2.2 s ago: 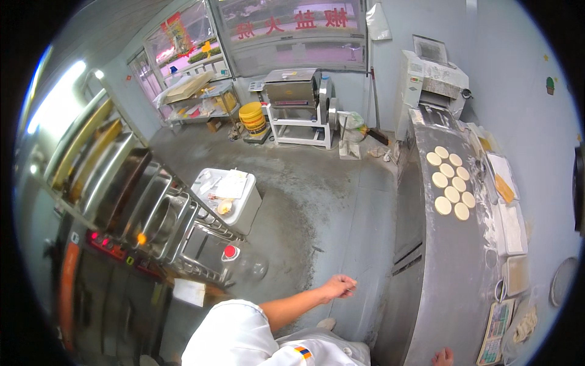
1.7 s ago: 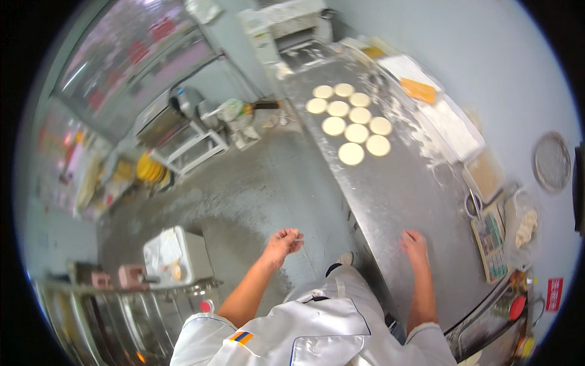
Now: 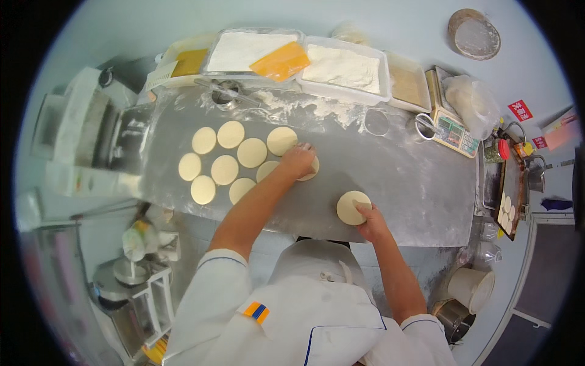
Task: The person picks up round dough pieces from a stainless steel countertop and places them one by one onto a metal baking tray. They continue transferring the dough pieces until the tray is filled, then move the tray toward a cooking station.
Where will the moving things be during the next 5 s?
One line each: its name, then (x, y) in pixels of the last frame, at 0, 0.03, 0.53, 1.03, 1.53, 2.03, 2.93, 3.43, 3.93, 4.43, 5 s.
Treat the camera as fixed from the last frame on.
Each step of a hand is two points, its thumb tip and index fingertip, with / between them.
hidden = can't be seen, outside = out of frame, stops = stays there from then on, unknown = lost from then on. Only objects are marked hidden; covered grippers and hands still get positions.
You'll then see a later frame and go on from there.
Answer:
round flat dough piece: (353, 208) (356, 209) (329, 203) (343, 211) (376, 232) (432, 269) (516, 245) (504, 183) (504, 183) (507, 185) (502, 185)
round flat dough piece: (304, 167) (304, 166) (314, 178) (334, 201) (371, 220) (433, 258) (514, 237) (503, 181) stops
round flat dough piece: (282, 141) (282, 141) (282, 141) (282, 142) (274, 140) (348, 187) (490, 223) (479, 246) stops
left hand: (313, 172)/(312, 153) (312, 172)/(312, 154) (315, 183)/(315, 170) (286, 141)/(272, 133) (275, 137)/(265, 129) (346, 179)/(338, 174) (488, 217)/(484, 214) (480, 243)/(474, 241) (480, 244)/(475, 242) (479, 246)/(474, 246) (482, 244)/(478, 242)
right hand: (355, 205)/(354, 197) (358, 206)/(357, 198) (330, 208)/(328, 197) (344, 208)/(342, 202) (378, 226)/(375, 220) (438, 268)/(434, 259) (517, 244)/(514, 239) (507, 179)/(501, 175) (506, 179)/(500, 176) (509, 181)/(504, 178) (504, 184)/(501, 180)

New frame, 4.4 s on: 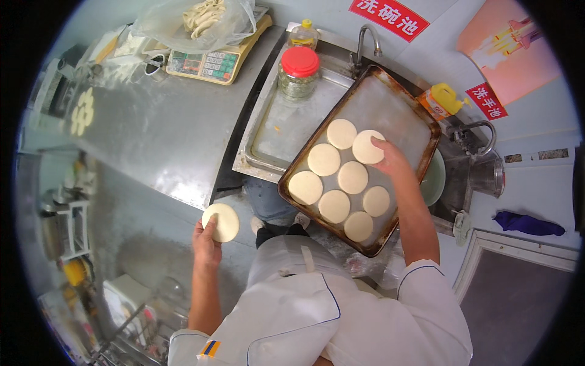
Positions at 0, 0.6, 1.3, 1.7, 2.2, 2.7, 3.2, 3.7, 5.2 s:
round flat dough piece: (220, 222) (232, 222) (247, 215) (289, 199) (391, 185) (394, 173) (383, 189) stops
round flat dough piece: (85, 120) (85, 120) (85, 120) (85, 120) (85, 120) (85, 120) (85, 120) (85, 120) (98, 118)
left hand: (212, 217)/(211, 214) (223, 216)/(223, 212) (238, 208)/(238, 204) (278, 191)/(276, 188) (381, 178)/(376, 172) (327, 188)/(323, 186) (274, 211)/(278, 211) (148, 241)/(154, 238) (97, 114)/(97, 116)
right hand: (372, 137)/(367, 135) (372, 148)/(373, 143) (371, 155)/(374, 149) (374, 155)/(375, 147) (389, 176)/(380, 168) (389, 168)/(390, 164) (402, 175)/(408, 167) (253, 171)/(256, 164) (113, 131)/(118, 133)

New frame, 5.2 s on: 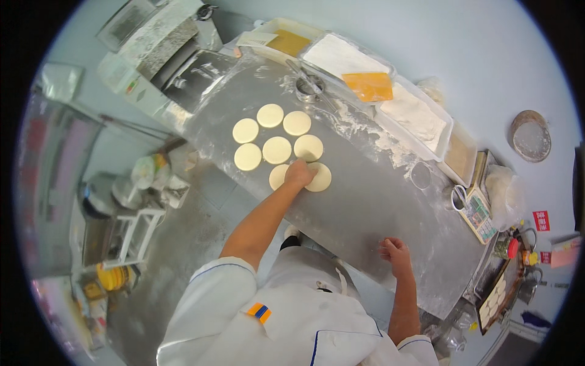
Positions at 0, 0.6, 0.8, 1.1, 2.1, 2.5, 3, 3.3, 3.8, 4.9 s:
round flat dough piece: (316, 177) (316, 175) (317, 175) (333, 201) (345, 217) (302, 190) (333, 215) (349, 240) (368, 287) outside
round flat dough piece: (282, 178) (282, 178) (282, 178) (282, 178) (282, 179) (298, 183) (324, 209) (339, 229) (359, 273) (444, 363)
round flat dough piece: (308, 148) (308, 148) (308, 148) (308, 148) (308, 148) (308, 148) (310, 153) (305, 150) (295, 144) (464, 327)
left hand: (317, 170)/(304, 166) (317, 175)/(308, 169) (318, 177)/(311, 168) (330, 200)/(332, 194) (278, 172)/(268, 172) (291, 190)/(295, 183) (313, 156)/(319, 143) (309, 153)/(316, 143) (294, 145)/(301, 138) (464, 327)/(461, 323)
right hand: (388, 240)/(385, 239) (343, 200)/(341, 202) (336, 194)/(335, 195) (341, 197)/(334, 191) (341, 213)/(339, 208) (304, 202)/(302, 193) (339, 216)/(340, 211) (352, 238)/(351, 233) (368, 282)/(366, 275) outside

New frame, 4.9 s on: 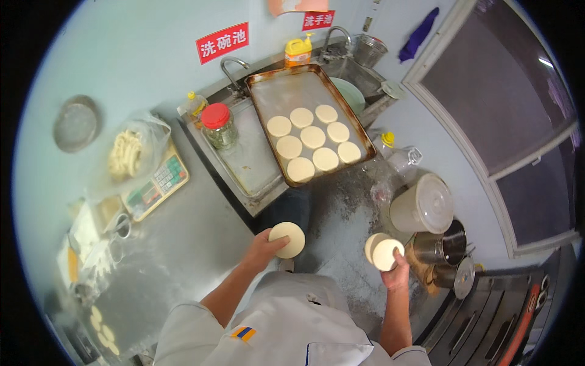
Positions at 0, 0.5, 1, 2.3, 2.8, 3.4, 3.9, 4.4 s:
round flat dough piece: (388, 254) (310, 107) (273, 103) (292, 103) stops
round flat dough piece: (377, 248) (303, 111) (269, 109) stops
round flat dough piece: (286, 240) (252, 228) (298, 239) (305, 229) (302, 189) (322, 98) (315, 101) (317, 96)
left hand: (286, 240)/(286, 234) (255, 227)/(248, 226) (296, 239)/(291, 240) (303, 229)/(297, 230) (302, 188)/(294, 190) (315, 121)/(307, 129) (305, 178)/(305, 180) (301, 211)/(303, 210)
right hand: (396, 248)/(392, 241) (312, 102)/(306, 104) (268, 99)/(265, 102) (291, 102)/(290, 100) (301, 96)/(299, 94) (321, 95)/(317, 97) (315, 99)/(313, 99) (320, 90)/(321, 91)

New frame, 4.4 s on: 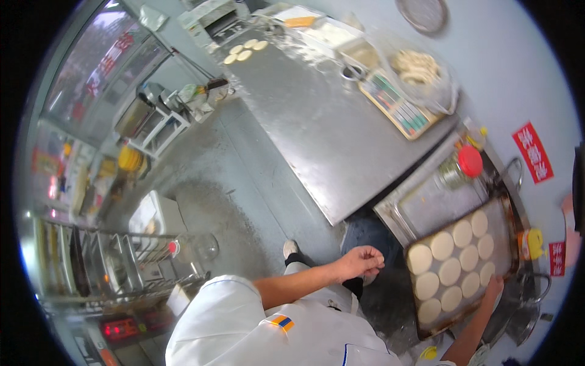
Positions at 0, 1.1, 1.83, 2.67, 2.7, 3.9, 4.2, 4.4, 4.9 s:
round flat dough piece: (244, 55) (244, 55) (244, 55) (260, 68) (261, 68) (261, 66) (245, 60) (242, 63) (241, 69)
left hand: (381, 258)/(380, 261) (186, 147)/(191, 150) (203, 73)/(204, 77) (263, 65)/(265, 65) (264, 65)/(266, 65) (265, 62)/(268, 62) (248, 59)/(254, 59) (243, 60)/(249, 61) (236, 67)/(242, 64)
right hand: (493, 276)/(492, 277) (261, 99)/(265, 101) (278, 80)/(279, 80) (261, 69)/(261, 70) (263, 70)/(262, 72) (263, 69)/(267, 69) (248, 58)/(255, 59) (247, 65)/(252, 66) (244, 69)/(249, 72)

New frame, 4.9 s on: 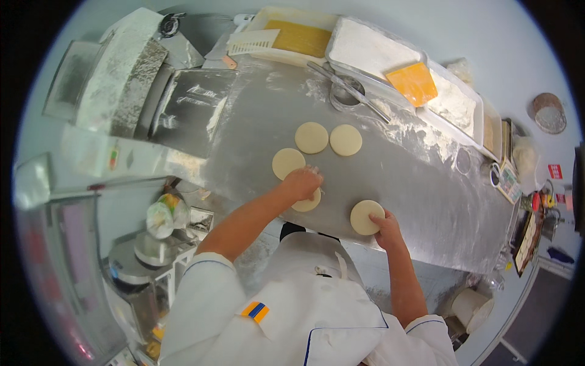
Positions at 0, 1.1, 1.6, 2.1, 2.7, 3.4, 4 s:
round flat dough piece: (367, 217) (330, 217) (364, 237) (365, 240) (359, 241) (369, 248) (427, 302)
round flat dough piece: (304, 196) (336, 200) (363, 226) (362, 228) (356, 230) (368, 237) (432, 294)
round flat dough piece: (346, 140) (346, 140) (346, 142) (346, 142) (312, 136) (303, 133) (351, 175)
round flat dough piece: (312, 137) (312, 137) (312, 137) (312, 137) (312, 138) (303, 135) (354, 182)
left hand: (310, 196)/(315, 183) (331, 207)/(338, 201) (354, 141)/(343, 125) (350, 144)/(346, 133) (315, 132)/(309, 123) (306, 131)/(299, 115) (357, 175)/(351, 165)
right hand: (371, 214)/(369, 207) (328, 225)/(328, 213) (369, 235)/(370, 228) (370, 237)/(371, 231) (364, 238)/(366, 231) (371, 242)/(370, 234) (428, 297)/(427, 288)

